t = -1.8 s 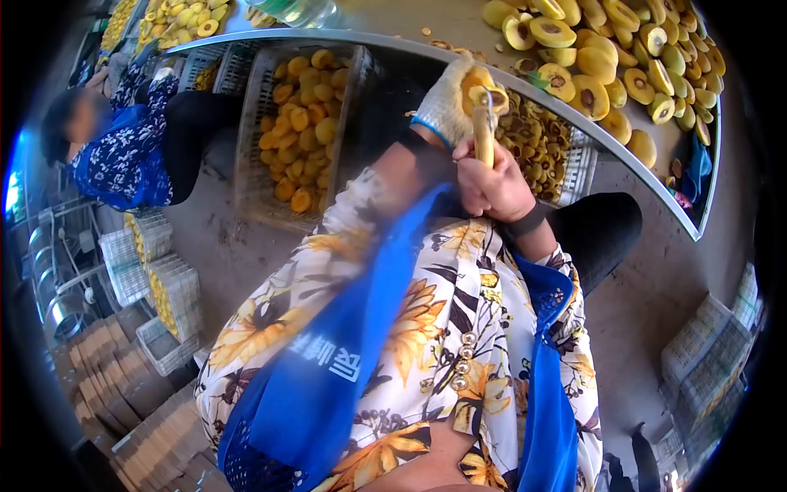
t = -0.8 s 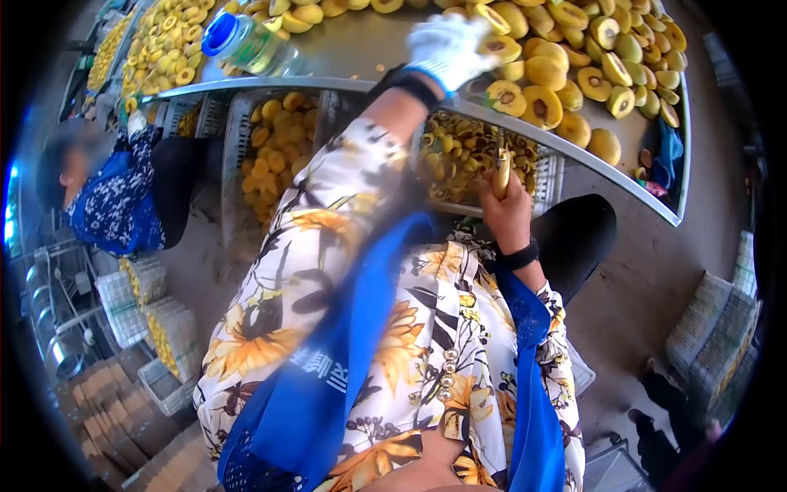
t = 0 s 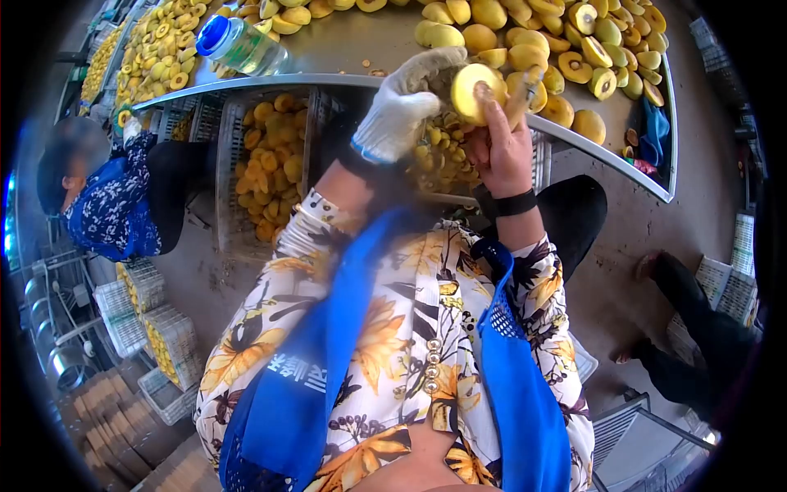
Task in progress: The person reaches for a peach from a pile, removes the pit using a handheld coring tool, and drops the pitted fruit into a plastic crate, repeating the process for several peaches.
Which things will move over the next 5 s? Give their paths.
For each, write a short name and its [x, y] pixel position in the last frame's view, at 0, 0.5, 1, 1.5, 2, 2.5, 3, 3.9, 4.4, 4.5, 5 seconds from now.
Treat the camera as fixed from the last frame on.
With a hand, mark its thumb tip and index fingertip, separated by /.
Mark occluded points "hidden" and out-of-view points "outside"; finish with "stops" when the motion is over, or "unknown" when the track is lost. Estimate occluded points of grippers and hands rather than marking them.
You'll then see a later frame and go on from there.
wooden-handled coring tool: [521, 96] [463, 124] [449, 134] [489, 103] [446, 123] [434, 145] [427, 143] [446, 139] [451, 150] [444, 150] [478, 143]
yellow peach half: [477, 93] [446, 94] [439, 103] [444, 108] [426, 98] [423, 115] [435, 118] [406, 101] [270, 117] hidden hidden
left hand: [446, 99]/[462, 66] [413, 64]/[444, 66] [443, 85]/[449, 74] [401, 50]/[451, 72] [394, 71]/[424, 68] [436, 96]/[448, 94] [430, 98]/[433, 93] [378, 75]/[403, 82] [282, 105]/[271, 106] [321, 69]/[309, 60] [441, 25]/[437, 34]
right hand: [494, 98]/[483, 93] [453, 145]/[468, 133] [443, 161]/[457, 151] [461, 109]/[468, 104] [432, 145]/[449, 146] [429, 161]/[438, 158] [412, 172]/[413, 165] [433, 170]/[429, 167] [443, 171]/[449, 168] [436, 170]/[443, 166] [467, 165]/[472, 152]

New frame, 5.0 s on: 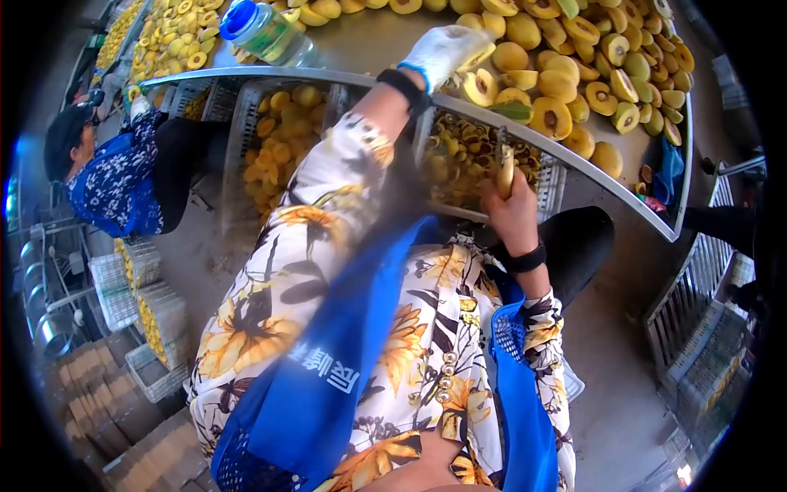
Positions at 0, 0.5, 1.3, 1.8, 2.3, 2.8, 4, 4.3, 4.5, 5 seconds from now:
wooden-handled coring tool: [505, 166] [478, 142] [454, 159] [440, 173] [478, 176] [508, 121] [445, 183] [434, 167] [433, 168] [426, 174]
yellow peach half: [475, 54] [462, 117] [455, 129] [375, 105] hidden hidden hidden hidden hidden hidden
yellow peach half: [480, 86] [480, 86] [480, 86] [480, 86] [477, 105] [475, 124] [431, 154] [436, 133] [437, 140] [440, 144]
left hand: [488, 44]/[479, 51] [459, 97]/[466, 84] [448, 111]/[454, 113] [349, 77]/[382, 92] [501, 104]/[483, 81] [471, 141]/[480, 87] [445, 104]/[452, 150] [422, 122]/[424, 103] [423, 114]/[430, 112] [436, 108]/[449, 122]
right hand: [492, 186]/[498, 174] [474, 167]/[484, 158] [443, 182]/[444, 178] [430, 212]/[428, 205] [465, 193]/[465, 194] [483, 132]/[479, 129] [445, 200]/[449, 192] [418, 190]/[420, 192] [418, 194]/[419, 194] [411, 207]/[408, 199]

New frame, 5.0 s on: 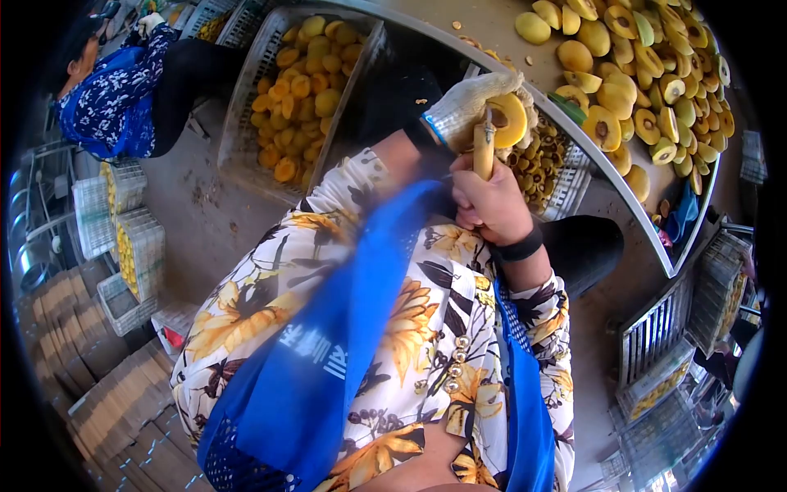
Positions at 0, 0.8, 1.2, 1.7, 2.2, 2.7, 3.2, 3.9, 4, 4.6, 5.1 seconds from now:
wooden-handled coring tool: [483, 145] [532, 162] [619, 155] [572, 131] [527, 152] [523, 143] [518, 155] [514, 159] [513, 160] [518, 160] [579, 190]
yellow peach half: [582, 81] [590, 83] [606, 112] [523, 122] [534, 125] [535, 115] [533, 128] [529, 137] [529, 140] [373, 63] hidden
yellow peach half: [571, 101] [571, 101] [571, 101] [571, 101] [571, 101] [571, 101] [571, 101] [571, 101] [571, 101] [571, 101] [556, 116]
left hand: [518, 82]/[523, 101] [594, 84]/[581, 62] [597, 123]/[609, 106] [516, 89]/[530, 106] [535, 100]/[538, 98] [544, 111]/[536, 84] [544, 109]/[543, 100] [544, 104]/[548, 123] [546, 107]/[549, 128] [391, 43]/[372, 35] [593, 125]/[590, 103]
right hand: [459, 176]/[457, 167] [512, 174]/[512, 175] [605, 165]/[593, 148] [549, 143]/[564, 140] [515, 180]/[526, 177] [507, 167]/[521, 164] [507, 172]/[517, 167] [490, 185]/[493, 177] [489, 188]/[492, 178] [504, 174]/[506, 175] [558, 192]/[558, 191]

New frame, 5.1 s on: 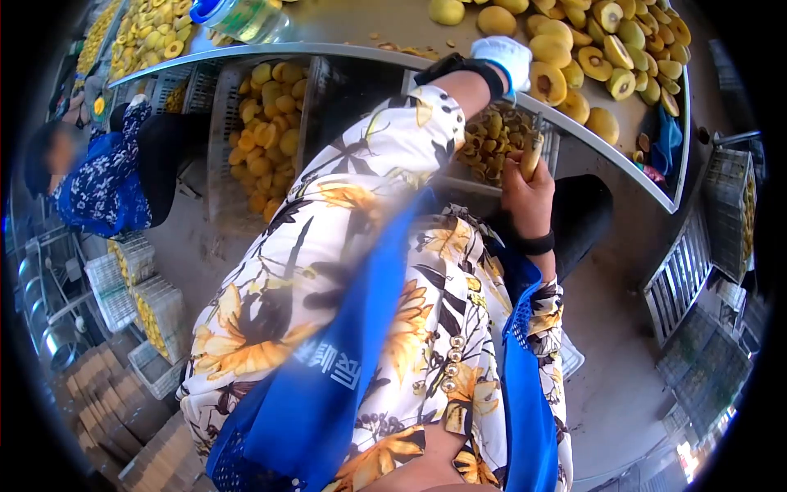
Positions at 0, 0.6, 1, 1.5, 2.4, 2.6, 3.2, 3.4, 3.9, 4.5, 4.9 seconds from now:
wooden-handled coring tool: [531, 153] [482, 98] [481, 96] [456, 129] [442, 143] [440, 141] [434, 139] [430, 137] [439, 133] [426, 132] [420, 132]
yellow peach half: [480, 87] [457, 118] [440, 111] [448, 106] [440, 118] [429, 117] [435, 117] [430, 116] [442, 102] [434, 109] [432, 107]
left hand: [529, 81]/[521, 61] [446, 128]/[453, 91] [426, 81]/[445, 84] [443, 106]/[437, 79] [446, 88]/[449, 97] [440, 89]/[445, 95] [440, 92]/[442, 95] [435, 97]/[436, 94] [435, 81]/[434, 79] [432, 76]/[439, 89] [422, 77]/[437, 88]
right hand: [509, 162]/[510, 160] [460, 124]/[467, 98] [465, 109]/[472, 97] [448, 152]/[463, 145] [432, 164]/[442, 156] [436, 160]/[446, 151] [423, 164]/[428, 159] [424, 160]/[433, 152] [429, 153]/[440, 146] [414, 161]/[413, 153] [404, 159]/[404, 155]

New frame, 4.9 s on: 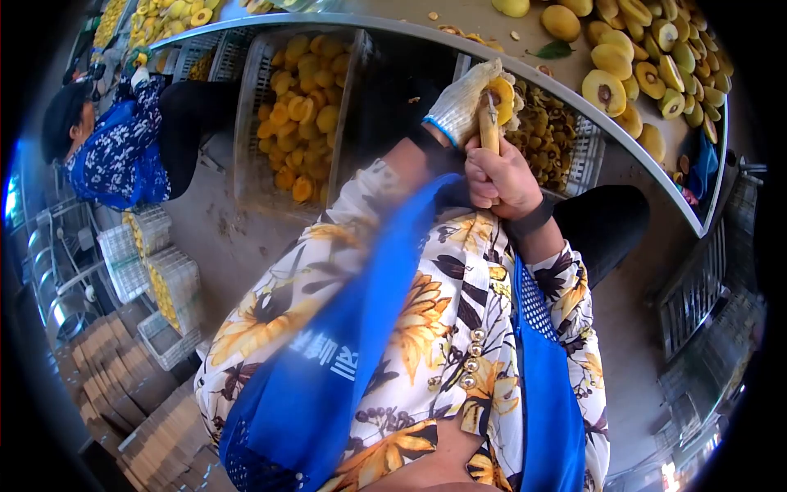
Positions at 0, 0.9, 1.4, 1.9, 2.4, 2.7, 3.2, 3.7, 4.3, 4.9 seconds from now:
wooden-handled coring tool: [489, 127] [525, 103] [522, 109] [529, 122] [578, 174] [630, 166] [562, 113] [535, 134] [515, 140] [513, 145]
yellow peach half: [604, 93] [604, 93] [604, 93] [604, 93] [614, 101] [621, 108] [524, 108] [540, 102] [519, 110] [533, 117]
left hand: [492, 69]/[504, 81] [479, 64]/[505, 78] [514, 111]/[508, 94] [351, 72]/[325, 62] [624, 115]/[613, 56] [624, 120]/[646, 78] [520, 81]/[528, 80] [528, 78]/[530, 73] [520, 95]/[516, 77] [527, 74]/[538, 89]
right hand: [471, 154]/[470, 148] [499, 116]/[516, 106] [511, 122]/[523, 118] [527, 138]/[537, 132] [572, 181]/[580, 174] [607, 157]/[604, 151] [538, 118]/[547, 113] [521, 154]/[535, 154] [498, 163]/[499, 157] [489, 174]/[491, 162]

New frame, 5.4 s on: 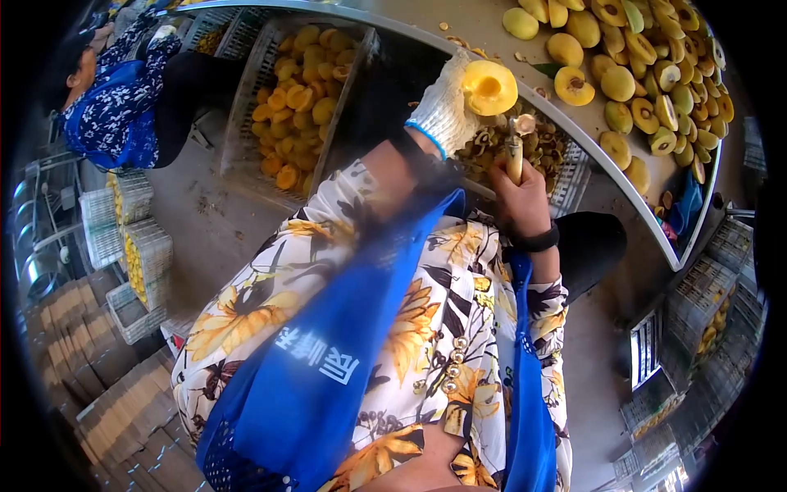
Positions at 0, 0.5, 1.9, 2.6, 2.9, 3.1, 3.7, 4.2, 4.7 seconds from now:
wooden-handled coring tool: [514, 150] [541, 151] [551, 143] [533, 149] [513, 144] [509, 146] [496, 160] [487, 149] [496, 140]
yellow peach half: [488, 89] [340, 79] hidden hidden hidden hidden hidden hidden hidden
yellow peach half: [573, 86] [573, 86] [513, 140] [495, 110] [498, 120] [501, 119] [504, 133] [509, 125] [505, 114]
left hand: [504, 102]/[491, 67] [348, 54]/[329, 42] [513, 126]/[526, 126] [490, 90]/[502, 93] [488, 95]/[503, 96] [488, 102]/[501, 93] [510, 111]/[516, 109] [509, 88]/[514, 99] [491, 70]/[505, 93]
right hand: [500, 167]/[501, 166] [523, 164]/[532, 159] [531, 151]/[537, 140] [519, 153]/[525, 165] [499, 153]/[513, 163] [492, 158]/[505, 166] [483, 176]/[488, 171] [469, 170]/[470, 164] [477, 173]/[478, 166]

